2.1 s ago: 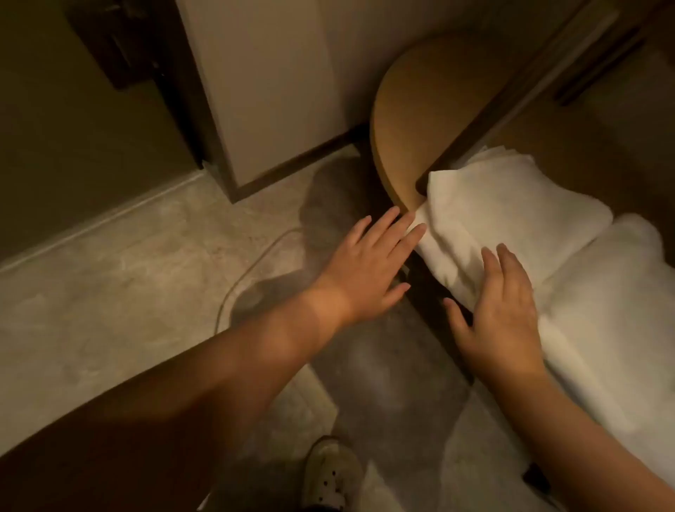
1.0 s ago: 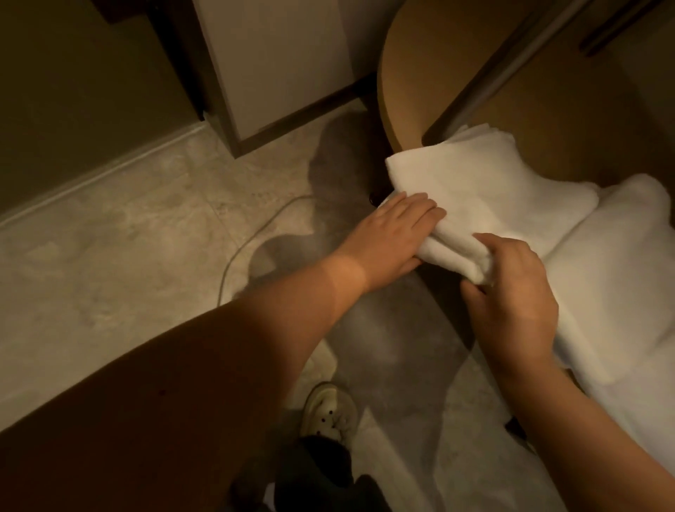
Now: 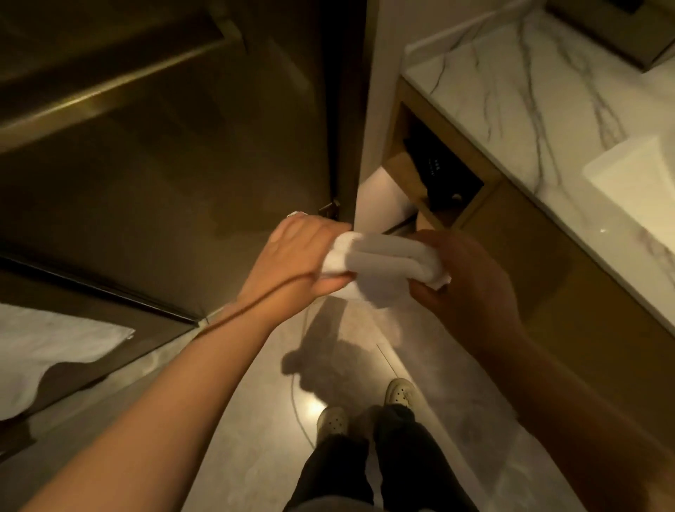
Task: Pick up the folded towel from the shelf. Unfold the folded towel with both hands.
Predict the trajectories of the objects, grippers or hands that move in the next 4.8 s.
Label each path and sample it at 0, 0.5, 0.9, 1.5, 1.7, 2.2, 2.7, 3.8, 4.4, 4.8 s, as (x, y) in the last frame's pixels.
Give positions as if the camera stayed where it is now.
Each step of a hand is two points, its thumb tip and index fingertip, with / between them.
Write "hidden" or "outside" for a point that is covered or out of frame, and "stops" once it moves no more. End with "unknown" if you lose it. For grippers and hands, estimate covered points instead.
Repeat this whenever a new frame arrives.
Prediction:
white towel: (382, 264) (500, 349) outside hidden hidden hidden hidden hidden hidden hidden
left hand: (354, 274)/(347, 228) (435, 333)/(443, 267) outside unknown
right hand: (403, 283)/(413, 246) (599, 411)/(608, 309) unknown

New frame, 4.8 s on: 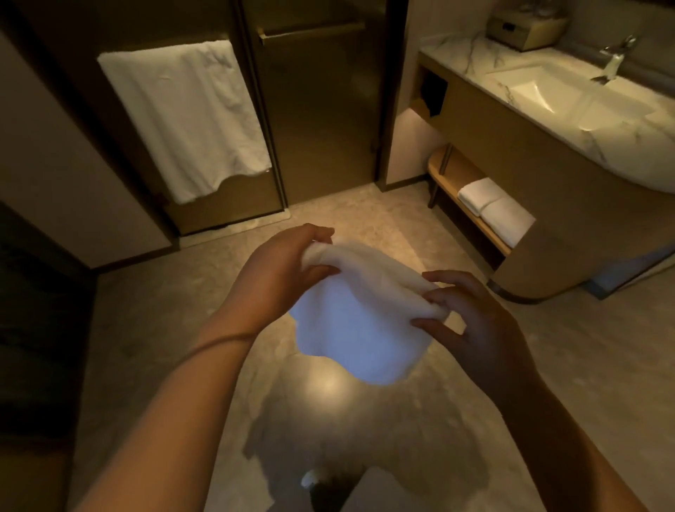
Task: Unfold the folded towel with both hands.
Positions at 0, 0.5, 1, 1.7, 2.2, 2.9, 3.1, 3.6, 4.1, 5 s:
white towel: (364, 310) (357, 337) (299, 335) (304, 329) (311, 302) (294, 315) (309, 310) (314, 312) (291, 313) (312, 304)
left hand: (341, 267)/(337, 242) (334, 280)/(318, 240) (308, 291)/(302, 248) (301, 274)/(305, 245) (294, 274)/(291, 246) (290, 273)/(294, 250) (284, 276)/(292, 261) (289, 270)/(292, 249) (307, 254)/(303, 233) (292, 245)/(310, 249)
right hand: (414, 316)/(418, 301) (402, 321)/(405, 299) (328, 293)/(328, 281) (333, 261)/(335, 244) (352, 225)/(354, 209) (336, 263)/(334, 250) (344, 255)/(339, 237) (337, 251)/(334, 233) (306, 286)/(314, 272) (330, 301)/(325, 272)

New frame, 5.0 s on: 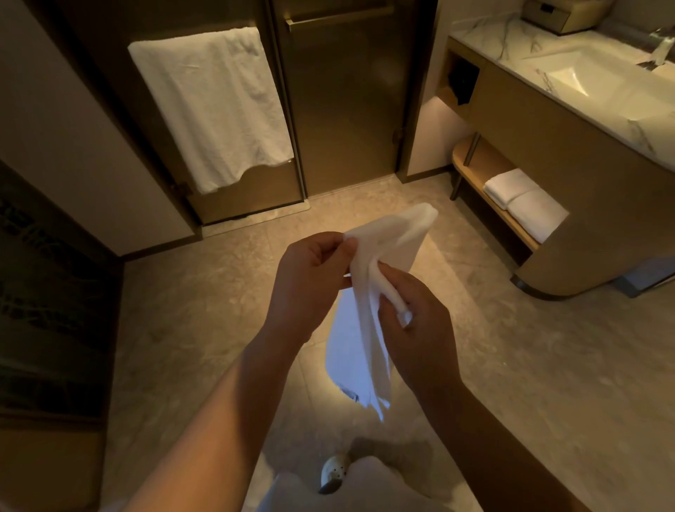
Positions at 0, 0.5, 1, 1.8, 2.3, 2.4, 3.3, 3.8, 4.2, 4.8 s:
white towel: (369, 301) (372, 305) (373, 313) (370, 337) (391, 311) (391, 311) (372, 333) (412, 309) (389, 337) (384, 332)
left hand: (351, 240)/(369, 245) (310, 221)/(325, 228) (338, 227)/(351, 233) (363, 255)/(371, 252) (392, 248)/(399, 250) (395, 254)/(399, 251) (382, 265)/(395, 253) (351, 277)/(367, 272) (386, 270)/(406, 262) (327, 281)/(350, 260)
right hand: (385, 298)/(380, 268) (460, 272)/(455, 251) (453, 276)/(457, 254) (377, 264)/(376, 260) (429, 230)/(423, 221) (437, 225)/(428, 218) (412, 271)/(412, 261) (493, 225)/(480, 215) (410, 286)/(409, 258) (409, 270)/(399, 252)

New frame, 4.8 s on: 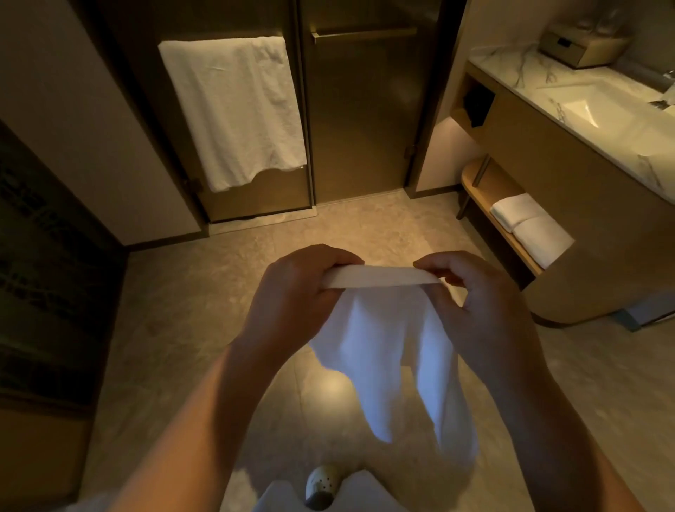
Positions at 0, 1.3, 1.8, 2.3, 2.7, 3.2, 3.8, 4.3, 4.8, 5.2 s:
white towel: (392, 336) (377, 350) (381, 345) (389, 354) (395, 349) (431, 350) (430, 314) (422, 210) (443, 185) (451, 161)
left hand: (342, 281)/(365, 262) (395, 275)/(399, 271) (395, 282)/(403, 273) (337, 266)/(346, 268) (300, 256)/(310, 258) (322, 258)/(326, 259) (359, 227)/(363, 230) (369, 174)/(372, 176) (392, 146)/(392, 149) (400, 124)/(400, 127)
right hand: (422, 278)/(413, 259) (411, 271)/(412, 261) (431, 266)/(422, 267) (481, 278)/(476, 276) (524, 299)/(513, 293) (560, 308)/(560, 311) (516, 257)/(517, 262) (488, 192)/(488, 195) (494, 161)/(490, 165) (486, 138)/(484, 142)

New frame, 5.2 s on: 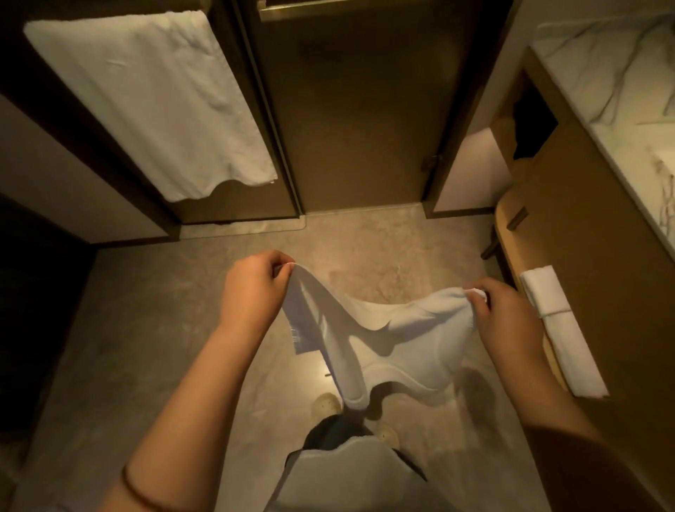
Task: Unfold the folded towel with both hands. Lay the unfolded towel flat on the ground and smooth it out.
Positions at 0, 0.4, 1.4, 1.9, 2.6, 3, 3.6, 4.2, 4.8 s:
white towel: (378, 343) (374, 235) (376, 160) (368, 229) (367, 242) (369, 242) (368, 244) (361, 256) (365, 263)
left hand: (289, 261)/(292, 261) (303, 190)/(308, 193) (320, 137)/(321, 139) (329, 224)/(331, 223) (339, 261)/(339, 262) (351, 252)/(352, 245) (345, 248)/(344, 246) (332, 265)/(336, 262) (360, 269)/(362, 258)
right hand: (472, 288)/(467, 292) (453, 196)/(448, 199) (418, 146)/(419, 144) (405, 224)/(402, 224) (391, 264)/(388, 264) (401, 245)/(401, 243) (396, 244)/(396, 246) (384, 267)/(386, 267) (389, 270)/(385, 260)

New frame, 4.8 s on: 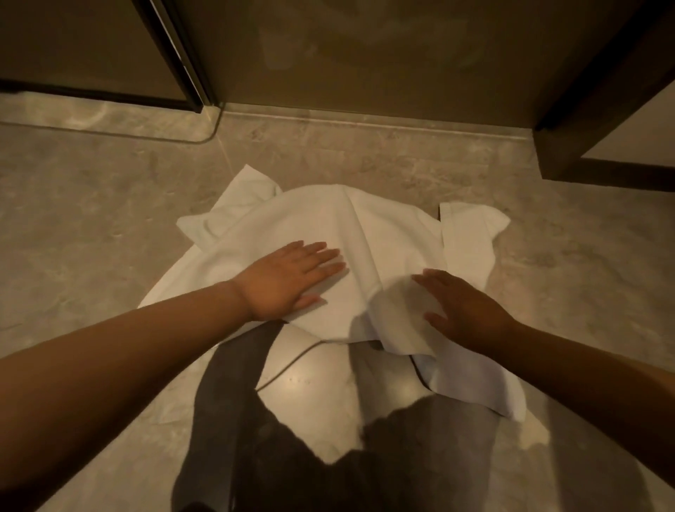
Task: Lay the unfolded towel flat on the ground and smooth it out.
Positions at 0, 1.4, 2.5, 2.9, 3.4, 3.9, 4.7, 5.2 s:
white towel: (348, 274) (361, 288) (362, 304) (359, 300) (354, 292) (345, 296) (341, 317) (344, 326)
left hand: (326, 296)/(341, 259) (356, 236)/(359, 231) (358, 265)/(365, 239) (347, 256)/(360, 242) (342, 258)/(358, 247) (380, 363)/(403, 314) (375, 402)/(391, 336) (340, 222)/(334, 194)
right hand: (423, 315)/(414, 276) (470, 233)/(462, 223) (527, 260)/(529, 228) (510, 225)/(513, 209) (506, 237)/(538, 206) (473, 291)/(486, 253) (478, 327)/(500, 278) (385, 253)/(388, 210)

